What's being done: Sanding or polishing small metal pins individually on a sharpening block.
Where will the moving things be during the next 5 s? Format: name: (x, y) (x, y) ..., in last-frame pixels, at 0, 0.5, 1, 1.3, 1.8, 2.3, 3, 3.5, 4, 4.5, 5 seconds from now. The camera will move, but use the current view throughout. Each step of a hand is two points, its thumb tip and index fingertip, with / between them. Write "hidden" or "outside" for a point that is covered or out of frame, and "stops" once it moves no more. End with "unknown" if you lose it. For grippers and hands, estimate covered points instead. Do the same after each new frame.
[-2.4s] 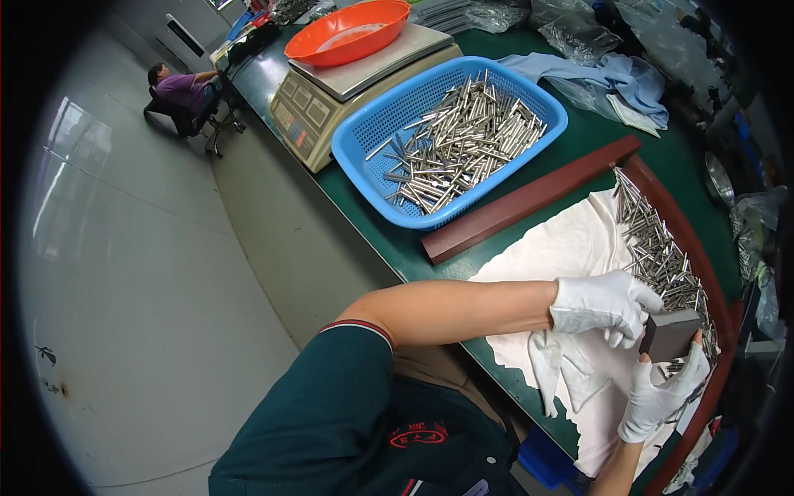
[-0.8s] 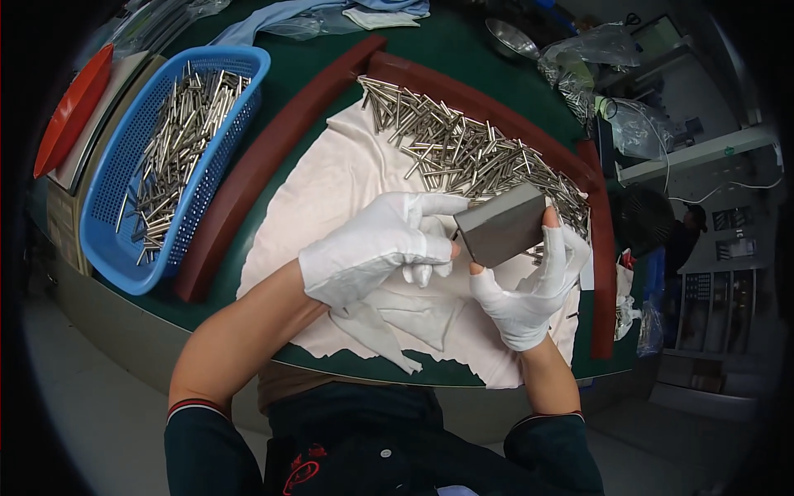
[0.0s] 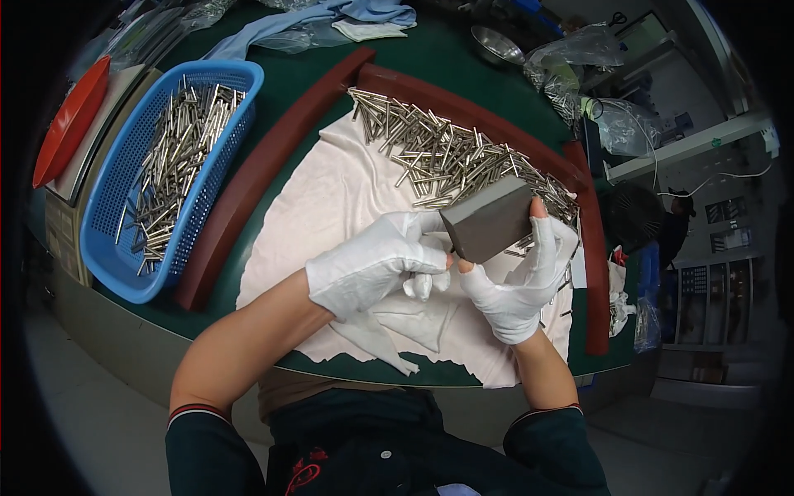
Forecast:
gray sanding block: (489, 219) (482, 220) (487, 220) (484, 220) (480, 225) (509, 222) (483, 223) (481, 222) (476, 220) (474, 226) (473, 228)
small metal pin: (452, 248) (446, 246) (454, 251) (449, 247) (446, 254) (446, 217) (444, 223) (444, 231) (442, 236) (442, 250) (442, 252)
left hand: (449, 254)/(459, 227) (446, 253)/(454, 226) (452, 256)/(460, 245) (442, 255)/(454, 241) (441, 258)/(454, 235) (435, 238)/(444, 201) (439, 243)/(447, 211) (443, 245)/(445, 217) (447, 246)/(451, 223) (442, 263)/(452, 234) (445, 264)/(454, 239)
right hand: (457, 261)/(535, 202) (457, 260)/(531, 201) (459, 263)/(531, 203) (464, 260)/(533, 203) (462, 265)/(529, 211) (484, 259)/(543, 203) (467, 264)/(524, 198) (464, 266)/(514, 198) (463, 264)/(507, 196) (465, 270)/(501, 197) (467, 269)/(509, 198)

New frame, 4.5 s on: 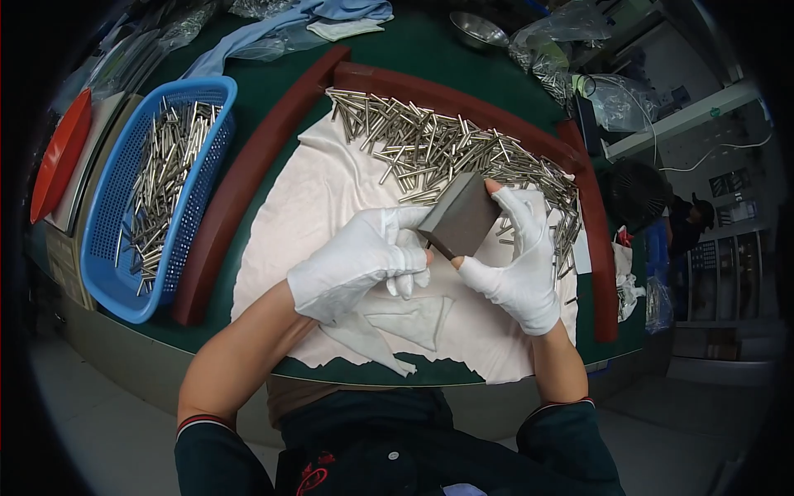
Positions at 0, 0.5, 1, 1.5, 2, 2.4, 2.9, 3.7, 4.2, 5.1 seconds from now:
gray sanding block: (460, 216) (459, 217) (457, 217) (462, 217) (503, 199) (465, 212) (462, 213) (486, 206) (527, 191) (559, 194)
small metal pin: (429, 243) (428, 246) (426, 245) (428, 246) (434, 215) (427, 233) (427, 235) (416, 203) (313, 206) (141, 229)
left hand: (428, 257)/(440, 226) (431, 258)/(442, 231) (433, 258)/(439, 232) (431, 260)/(438, 232) (429, 250)/(432, 198) (429, 251)/(432, 201) (425, 244)/(434, 204) (412, 233)/(411, 179) (286, 194)/(304, 157) (134, 256)/(134, 243)
right hand: (456, 262)/(486, 182) (458, 261)/(493, 183) (459, 257)/(502, 186) (451, 257)/(497, 188) (474, 240)/(539, 181) (459, 252)/(511, 180) (451, 258)/(495, 182) (473, 245)/(524, 183) (504, 224)/(564, 177) (541, 220)/(592, 188)

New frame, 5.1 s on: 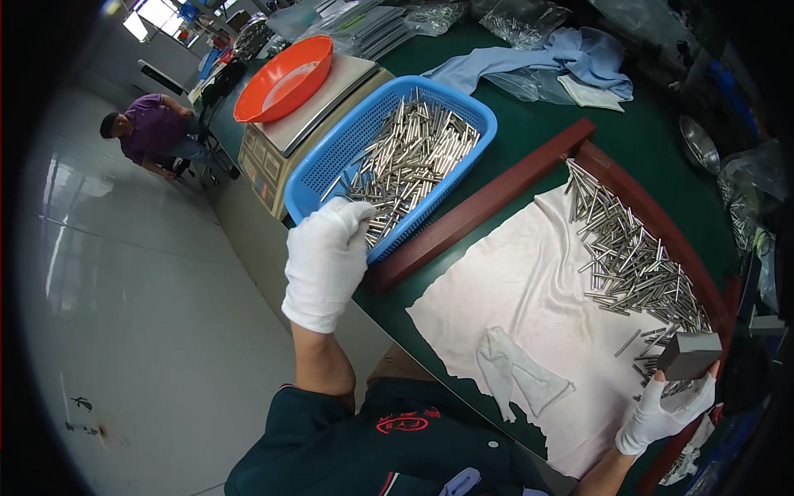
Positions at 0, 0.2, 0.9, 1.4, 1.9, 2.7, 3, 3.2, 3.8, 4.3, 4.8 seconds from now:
gray sanding block: (690, 356) (694, 357) (731, 359) (726, 355) (724, 353) (695, 349) (696, 348) (696, 347) (691, 346) (632, 341) (620, 339)
small metal pin: hidden hidden hidden hidden hidden (558, 229) (554, 226) (555, 228) (559, 235) (593, 305) (590, 325)
left hand: (363, 221)/(369, 213) (303, 215)/(306, 200) (643, 256)/(651, 255) (648, 312)/(650, 305) (655, 314)/(652, 303) (556, 246)/(569, 240) (552, 250)/(565, 230) (551, 253)/(562, 231) (554, 261)/(568, 237) (582, 328)/(597, 286) (574, 346)/(596, 306)
right hand: (666, 369)/(712, 366) (671, 369)/(715, 368) (730, 388)/(725, 357) (725, 383)/(723, 355) (722, 379)/(721, 357) (704, 378)/(702, 339) (705, 377)/(701, 339) (706, 376)/(701, 338) (700, 375)/(695, 340) (603, 372)/(670, 333) (597, 371)/(655, 324)

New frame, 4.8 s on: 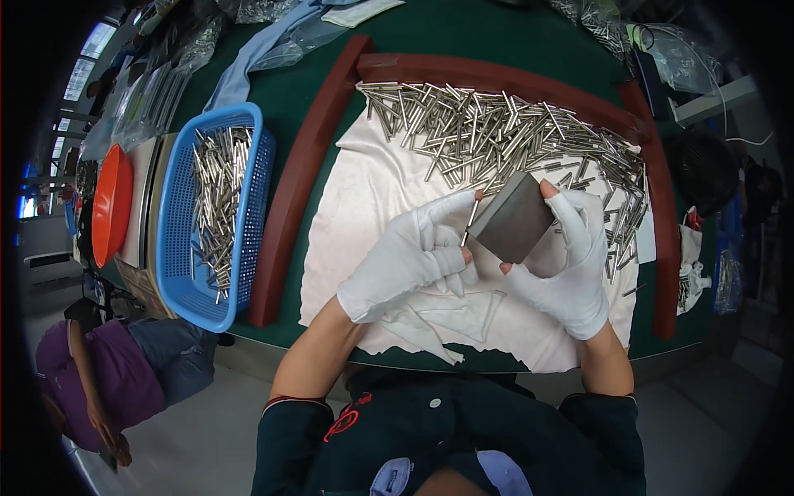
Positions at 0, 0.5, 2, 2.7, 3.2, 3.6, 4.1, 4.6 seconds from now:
gray sanding block: (512, 217) (508, 216) (541, 196) (507, 218) (502, 216) (505, 217) (510, 221) (516, 225)
small metal pin: (470, 223) (479, 251) (456, 211) (469, 225) (465, 239) (478, 247) stops
left hand: (463, 256)/(468, 198) (479, 271)/(490, 226) (454, 251)/(456, 189) (467, 261)/(474, 200) (473, 259)/(487, 210) (477, 263)/(491, 226) (481, 274)/(491, 239) (480, 262)/(498, 233)
right hand: (514, 262)/(540, 179) (504, 263)/(542, 178) (528, 242)/(580, 169) (505, 261)/(539, 182) (500, 259)/(536, 180) (502, 259)/(540, 183) (502, 262)/(547, 186) (505, 259)/(554, 194)

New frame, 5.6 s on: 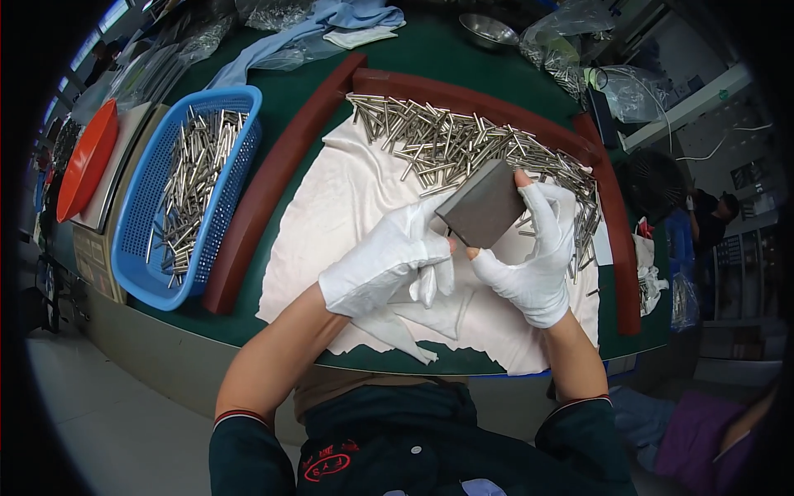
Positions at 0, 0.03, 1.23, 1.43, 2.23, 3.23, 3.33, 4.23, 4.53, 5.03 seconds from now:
gray sanding block: (481, 205) (480, 204) (495, 217) (491, 212) (504, 208) (493, 206) (496, 213) (495, 218) (501, 220) (497, 210)
small metal pin: (449, 232) (453, 236) (456, 237) (457, 241) (462, 236) (463, 243) (453, 232) (450, 222) (456, 226) (463, 245)
left hand: (457, 242)/(459, 205) (457, 242)/(461, 206) (463, 255)/(478, 226) (466, 260)/(476, 224) (466, 257)/(472, 222) (470, 259)/(478, 218) (464, 256)/(476, 221) (459, 259)/(459, 202) (461, 264)/(469, 207) (469, 270)/(474, 212)
right hand: (475, 249)/(516, 171) (474, 249)/(517, 170) (476, 257)/(530, 178) (479, 251)/(530, 178) (489, 250)/(540, 175) (481, 253)/(535, 179) (481, 254)/(537, 178) (483, 256)/(535, 193) (478, 257)/(542, 192) (482, 255)/(541, 181)

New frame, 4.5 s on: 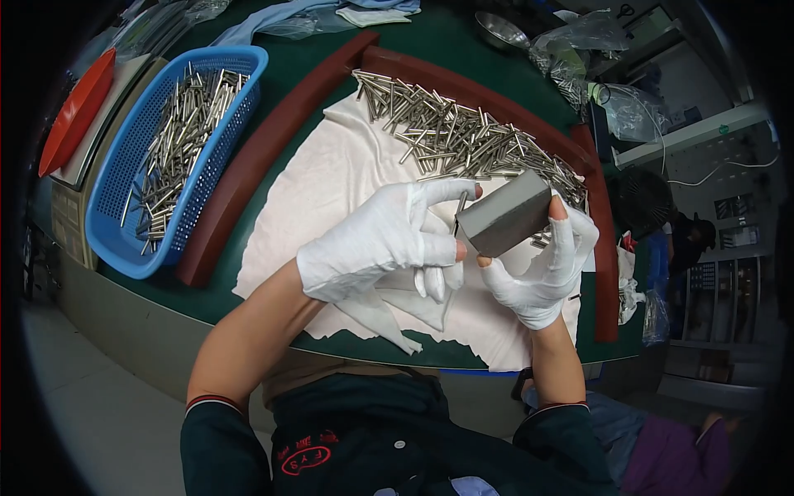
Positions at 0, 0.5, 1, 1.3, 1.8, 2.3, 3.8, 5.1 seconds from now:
gray sanding block: (505, 215) (503, 205) (505, 209) (502, 207) (491, 208) (495, 200) (488, 203) (489, 204)
small metal pin: (459, 215) (463, 235) (460, 211) (456, 225) (460, 244) (459, 230) (453, 233) (447, 220)
left hand: (465, 254)/(472, 198) (469, 261)/(474, 204) (463, 244)/(469, 188) (463, 250)/(476, 202) (468, 263)/(474, 249) (466, 250)/(479, 226) (462, 259)/(466, 236) (460, 235)/(459, 196)
right hand: (474, 250)/(552, 192) (479, 248)/(552, 181) (485, 248)/(550, 181) (477, 244)/(545, 174) (472, 253)/(536, 179) (474, 246)/(540, 175) (476, 251)/(520, 177) (477, 239)/(533, 181)

